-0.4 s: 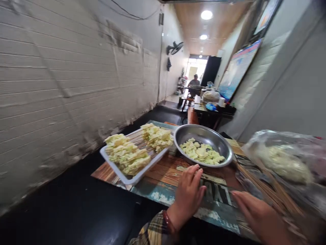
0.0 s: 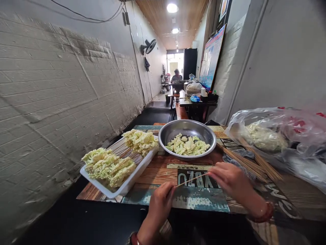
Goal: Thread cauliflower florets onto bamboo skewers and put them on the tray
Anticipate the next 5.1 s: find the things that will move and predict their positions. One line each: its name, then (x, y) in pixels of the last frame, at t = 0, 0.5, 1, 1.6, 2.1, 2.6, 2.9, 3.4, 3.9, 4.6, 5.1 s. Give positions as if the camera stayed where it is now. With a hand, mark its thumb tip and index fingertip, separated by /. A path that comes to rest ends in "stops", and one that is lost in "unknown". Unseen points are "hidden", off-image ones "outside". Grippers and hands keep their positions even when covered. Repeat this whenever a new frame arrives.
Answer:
bamboo skewer: (193, 180) (198, 168) hidden hidden (202, 138) (194, 144) (190, 148) stops
large cauliflower floret: hidden hidden hidden (193, 139) (195, 137) (184, 138) stops
left hand: (174, 187)/(175, 195) (196, 182)/(197, 189) (183, 143)/(184, 143) (192, 140)/(190, 141) (194, 137)/(194, 133) (184, 139)/(183, 135) (182, 138)/(183, 134) (181, 138)/(182, 133) (181, 137)/(180, 136) (181, 138)/(180, 136) (183, 139)/(182, 137)
right hand: (211, 173)/(212, 177) (200, 162)/(193, 164) (203, 139)/(197, 136) (209, 137)/(201, 135) (205, 139)/(198, 138) unknown

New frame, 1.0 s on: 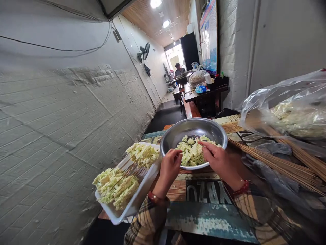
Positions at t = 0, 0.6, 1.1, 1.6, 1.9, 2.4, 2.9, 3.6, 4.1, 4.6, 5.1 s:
bamboo skewer: hidden hidden (201, 146) (194, 154) (190, 158) stops
large cauliflower floret: hidden (194, 145) (192, 146) (180, 148) (178, 149) (177, 149) (177, 149) (178, 150) (180, 150) (178, 149) (177, 151)
left hand: (181, 154)/(184, 154) (193, 146)/(192, 148) (189, 147)/(192, 140) (180, 150)/(179, 145) (177, 150)/(179, 144) (177, 150)/(178, 142) (176, 149)/(176, 147) (177, 149)/(177, 147) (179, 151)/(179, 147) (177, 149)/(178, 150) (177, 149)/(178, 155)

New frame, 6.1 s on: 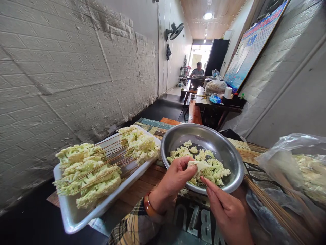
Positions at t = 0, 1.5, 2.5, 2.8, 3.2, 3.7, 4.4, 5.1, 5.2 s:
bamboo skewer: (202, 178) (204, 183) (208, 185) (208, 186) hidden hidden hidden hidden hidden
large cauliflower floret: (198, 167) (200, 168) (204, 175) (206, 174) (212, 173) (221, 170) (229, 170) stops
left hand: (202, 166)/(197, 173) (199, 164)/(198, 169) (206, 172)/(205, 180) (206, 171)/(203, 180) (201, 162)/(201, 158) (190, 160)/(191, 161) (190, 169)/(194, 173) (193, 167)/(195, 169) (196, 164)/(195, 165)
right hand: (209, 192)/(200, 180) (208, 191)/(199, 188) (211, 189)/(202, 188) (211, 190)/(201, 188) (219, 185)/(208, 184) (233, 181)/(221, 178) (236, 180)/(222, 177) stops

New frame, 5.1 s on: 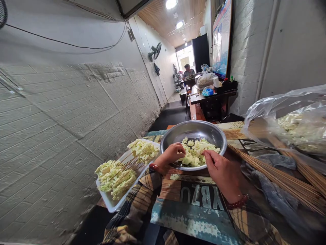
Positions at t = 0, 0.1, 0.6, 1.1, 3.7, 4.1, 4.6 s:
bamboo skewer: hidden hidden hidden (195, 159) hidden (211, 168) (213, 165)
large cauliflower floret: (203, 147) (203, 147) (198, 151) (192, 155) hidden (211, 141) (212, 141)
slim cauliflower floret: (182, 151) (182, 150) (184, 141) (179, 140) (198, 150) (199, 149) (200, 154)
left hand: (184, 156)/(186, 156) (185, 152)/(185, 153) (181, 143)/(181, 142) (177, 143)/(177, 143) (205, 155)/(195, 143) (206, 153)/(198, 146) (201, 160)/(198, 150)

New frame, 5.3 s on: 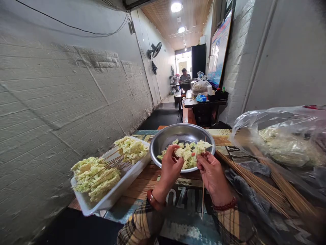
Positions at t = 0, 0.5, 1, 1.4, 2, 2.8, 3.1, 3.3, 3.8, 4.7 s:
bamboo skewer: (204, 178) (201, 174) (187, 166) (185, 165) (185, 164) (184, 166) (182, 165) (183, 166) (180, 165) (180, 166)
large cauliflower floret: (203, 146) (198, 146) (183, 156) (180, 159) (180, 161) stops
slim cauliflower floret: (183, 153) (192, 154) (173, 146) (176, 144) (175, 145) (172, 145) (172, 146) (173, 147) (173, 148) (177, 152)
left hand: (182, 159)/(181, 148) (195, 159)/(193, 156) (171, 147)/(171, 148) (174, 146)/(175, 146) (170, 146)/(173, 148) (167, 146)/(170, 149) (169, 147)/(171, 150) (170, 148)/(171, 152) (171, 150)/(171, 154) (173, 149)/(176, 153)
right hand: (197, 154)/(199, 152) (193, 156)/(193, 154) (188, 163)/(184, 168) (183, 165)/(182, 167) (182, 167)/(183, 164) (182, 169)/(182, 166) (180, 168)/(181, 166) (181, 169)/(182, 166) (178, 167)/(179, 167) (179, 167)/(178, 168)

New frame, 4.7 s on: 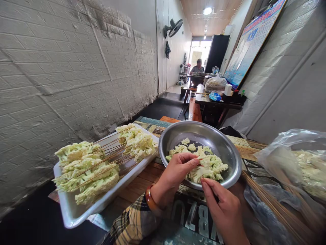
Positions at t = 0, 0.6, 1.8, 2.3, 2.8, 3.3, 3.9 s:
bamboo skewer: (203, 181) (205, 180) (222, 174) (224, 174) (220, 176) (217, 179) (211, 183)
large cauliflower floret: (201, 174) (201, 172) (219, 164) (222, 164) (219, 167) (215, 169) (207, 175)
slim cauliflower floret: (203, 162) (203, 161) (220, 156) (223, 157) (219, 159) (215, 163) (207, 168)
small cauliflower floret: hidden hidden hidden (193, 147) (198, 152) (187, 152) (191, 151)
left hand: (204, 161)/(202, 164) (201, 157)/(198, 166) (190, 161)/(194, 164) (195, 155)/(193, 157) (203, 157)/(195, 149) (195, 151)/(193, 145) (190, 151)/(189, 150)
right hand: (205, 184)/(199, 182) (208, 185)/(200, 178) (225, 176)/(217, 172) (228, 176)/(217, 172) unknown

